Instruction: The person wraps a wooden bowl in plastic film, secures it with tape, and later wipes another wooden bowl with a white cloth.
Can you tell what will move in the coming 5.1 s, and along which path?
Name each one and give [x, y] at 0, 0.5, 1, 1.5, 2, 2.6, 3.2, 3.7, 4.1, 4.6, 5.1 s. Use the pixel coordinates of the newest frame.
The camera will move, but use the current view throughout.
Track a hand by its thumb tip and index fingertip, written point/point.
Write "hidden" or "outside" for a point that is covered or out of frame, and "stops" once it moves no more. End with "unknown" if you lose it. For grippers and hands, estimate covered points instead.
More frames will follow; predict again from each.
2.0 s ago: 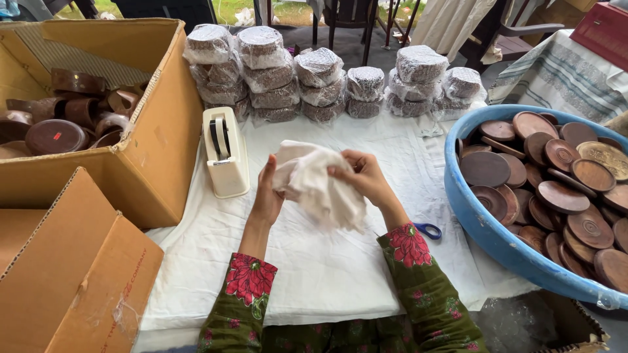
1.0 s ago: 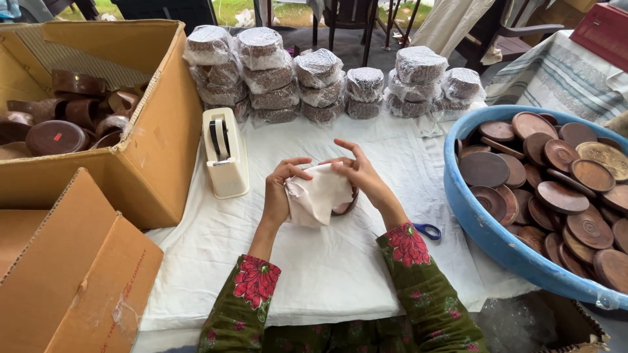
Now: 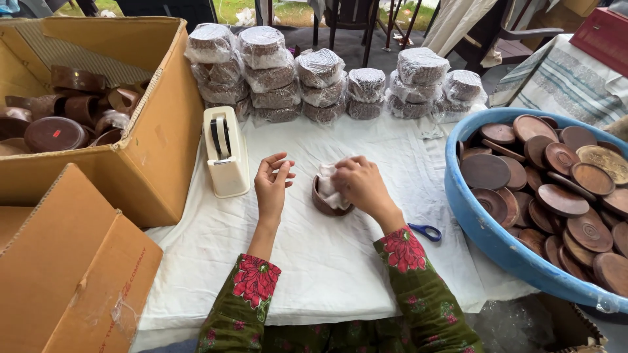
white cloth: [331, 186] [320, 179] [317, 178] [313, 176] [308, 175] [342, 166] [343, 166] [317, 175] [331, 172] [335, 169] [303, 176]
dark wooden bowl with notched rim: [332, 196] [328, 196] [329, 190] [330, 184] [313, 184] [324, 180] [326, 175] [312, 189] [314, 188] [321, 186] [320, 172]
left hand: [287, 164]/[285, 155] [287, 166]/[286, 158] [292, 168]/[293, 161] [313, 172]/[323, 178] [313, 181]/[320, 175] [320, 180]/[328, 175] [326, 183]/[334, 186] [313, 177]/[330, 186] [309, 172]/[329, 174] [309, 174]/[335, 178] [300, 172]/[313, 173]
right hand: [335, 181]/[334, 175] [316, 186]/[326, 187] [304, 199]/[316, 193] [353, 152]/[337, 169] [313, 172]/[315, 158] [350, 154]/[343, 161] [351, 155]/[338, 156] [316, 174]/[313, 160] [333, 165]/[327, 156] [329, 163]/[332, 155] [305, 182]/[307, 157]

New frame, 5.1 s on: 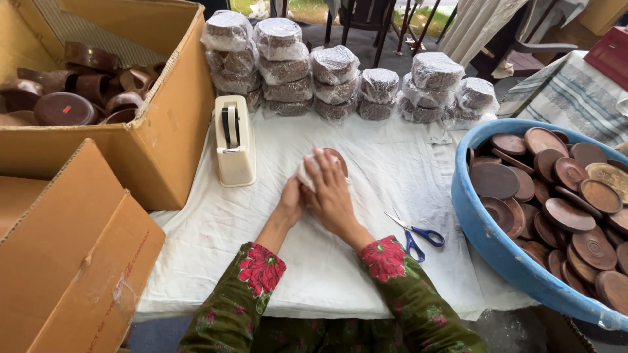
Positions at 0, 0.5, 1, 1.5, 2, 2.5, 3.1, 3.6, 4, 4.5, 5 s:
white cloth: [308, 175] [351, 165] [344, 173] [351, 169] [355, 168] [344, 169] [356, 172] [357, 162] [358, 170] [356, 169] [349, 173]
dark wooden bowl with notched rim: [328, 173] [329, 179] [323, 181] [317, 175] [334, 182] [332, 185] [335, 176] [331, 181] [337, 182] stops
left hand: [303, 171]/[316, 173] [308, 168]/[327, 165] [314, 167]/[313, 152] [327, 179]/[307, 151] [348, 209]/[316, 155] [333, 198]/[327, 185] [332, 190]/[324, 176] [338, 194]/[326, 165] [339, 200]/[327, 159] [338, 196]/[327, 174] [335, 202]/[332, 187]
right hand: [310, 181]/[314, 156] [349, 157]/[348, 151] [340, 163]/[340, 156] [351, 157]/[344, 152] [350, 156]/[344, 157] [343, 165]/[343, 160] [360, 157]/[348, 162] [354, 156]/[350, 159] [355, 154]/[350, 167] [358, 153]/[350, 159] [341, 164]/[343, 164]

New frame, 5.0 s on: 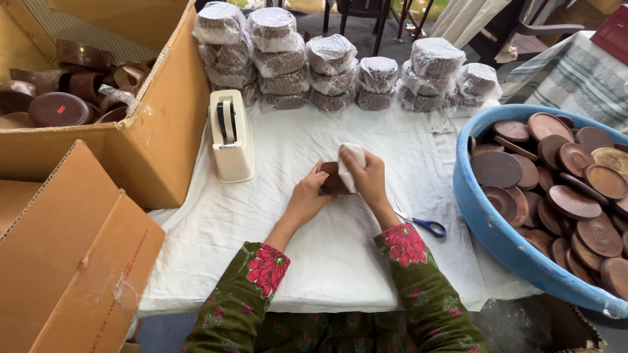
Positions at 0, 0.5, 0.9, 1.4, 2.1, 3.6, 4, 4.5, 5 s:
white cloth: [349, 166] [319, 170] [363, 162] [369, 153] [359, 163] [348, 170] [360, 160] [354, 169] [339, 182]
left hand: [336, 196]/[333, 181] [330, 196]/[328, 185] [344, 195]/[334, 171] [346, 194]/[335, 166] [343, 194]/[326, 161] [352, 200]/[333, 160] [350, 198]/[338, 175] [346, 195]/[330, 165] [347, 202]/[332, 167]
right hand: [341, 158]/[343, 157] [318, 176]/[329, 169] [363, 146]/[357, 152] [366, 146]/[366, 148] [360, 148]/[354, 160] [350, 156]/[351, 166] [375, 148]/[365, 149] [353, 154]/[350, 168] [339, 160]/[346, 169]

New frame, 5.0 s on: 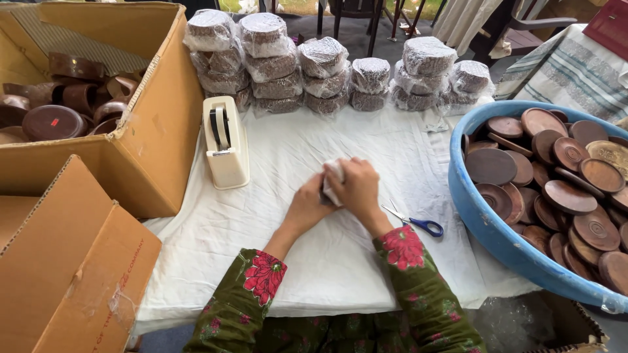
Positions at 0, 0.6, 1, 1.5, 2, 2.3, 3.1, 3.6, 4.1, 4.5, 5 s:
white cloth: [333, 181] [344, 174] [373, 160] [351, 172] [306, 171] [349, 165] [346, 170] [335, 168] [304, 173] [321, 167] [324, 179]
dark wooden bowl with notched rim: [327, 189] [332, 182] [337, 175] [321, 173] [313, 161] [325, 179] [327, 166] [318, 178] [310, 169] [315, 173] [310, 170]
left hand: [342, 202]/[327, 167] [349, 203]/[335, 173] [342, 196]/[336, 182] [308, 164]/[317, 162] [287, 160]/[308, 151] [306, 163]/[326, 162] [303, 160]/[322, 160] [298, 158]/[332, 159] [281, 152]/[315, 152] [306, 163]/[310, 153] [300, 162]/[309, 147]
right hand: [333, 160]/[340, 168] [343, 154]/[346, 161] [378, 144]/[368, 153] [355, 151]/[342, 155] [293, 186]/[305, 151] [354, 149]/[343, 144] [341, 155]/[332, 165] [332, 164]/[348, 155] [302, 199]/[302, 169] [321, 179]/[314, 164] [320, 176]/[319, 179]

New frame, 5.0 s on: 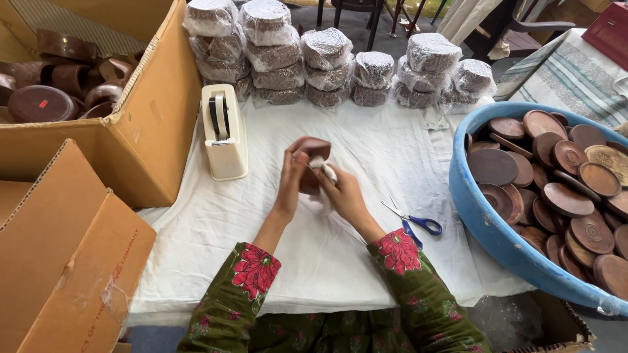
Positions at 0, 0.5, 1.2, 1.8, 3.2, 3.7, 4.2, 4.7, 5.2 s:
white cloth: [324, 175] [313, 163] [311, 171] [331, 169] [335, 178] [326, 171] [326, 182] [322, 194] [323, 170]
dark wooden bowl with notched rim: [310, 165] [310, 167] [311, 169] [307, 168] [317, 174] [317, 175] stops
left hand: [300, 157]/[309, 141] [285, 149]/[316, 145] [285, 151]/[312, 152] [277, 149]/[315, 151] [307, 159]/[311, 150] [303, 159]/[312, 152] [305, 157]/[318, 157] [301, 156]/[313, 156] [303, 155]/[328, 163]
right hand: [319, 171]/[318, 174] [314, 176]/[317, 157] [304, 198]/[306, 175] [331, 172]/[336, 167] [340, 166]/[326, 167] [324, 174]/[320, 156] [329, 181]/[319, 181] [324, 196]/[317, 192] [334, 184]/[322, 167]

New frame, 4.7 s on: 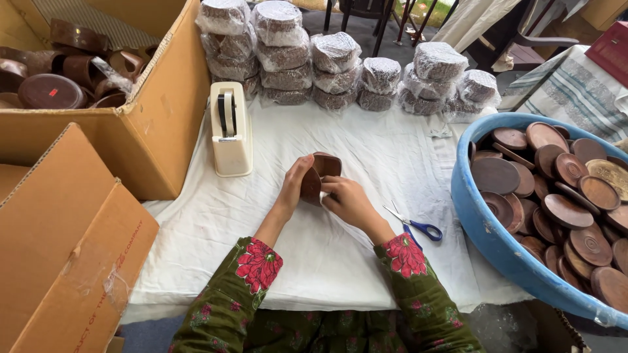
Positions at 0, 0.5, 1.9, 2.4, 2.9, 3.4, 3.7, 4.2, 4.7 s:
white cloth: [325, 195] [327, 171] [326, 176] [328, 191] [331, 191] [352, 166] [359, 162] [339, 176] [340, 175]
dark wooden bowl with notched rim: [320, 177] [323, 179] [337, 160] [330, 169] [324, 173] [335, 177] stops
left hand: [305, 157]/[317, 158] [308, 156]/[332, 165] [300, 157]/[301, 146] [301, 157]/[302, 149] [307, 163]/[304, 151] [337, 205]/[315, 153] [336, 203]/[318, 152] [337, 202]/[333, 152] [337, 201]/[328, 151]
right hand: [326, 197]/[320, 193] [337, 186]/[326, 169] [330, 187]/[328, 170] [337, 193]/[334, 174] [346, 196]/[333, 182] [361, 173]/[359, 154] [366, 171]/[359, 152] [344, 182]/[336, 165] [343, 185]/[333, 176]

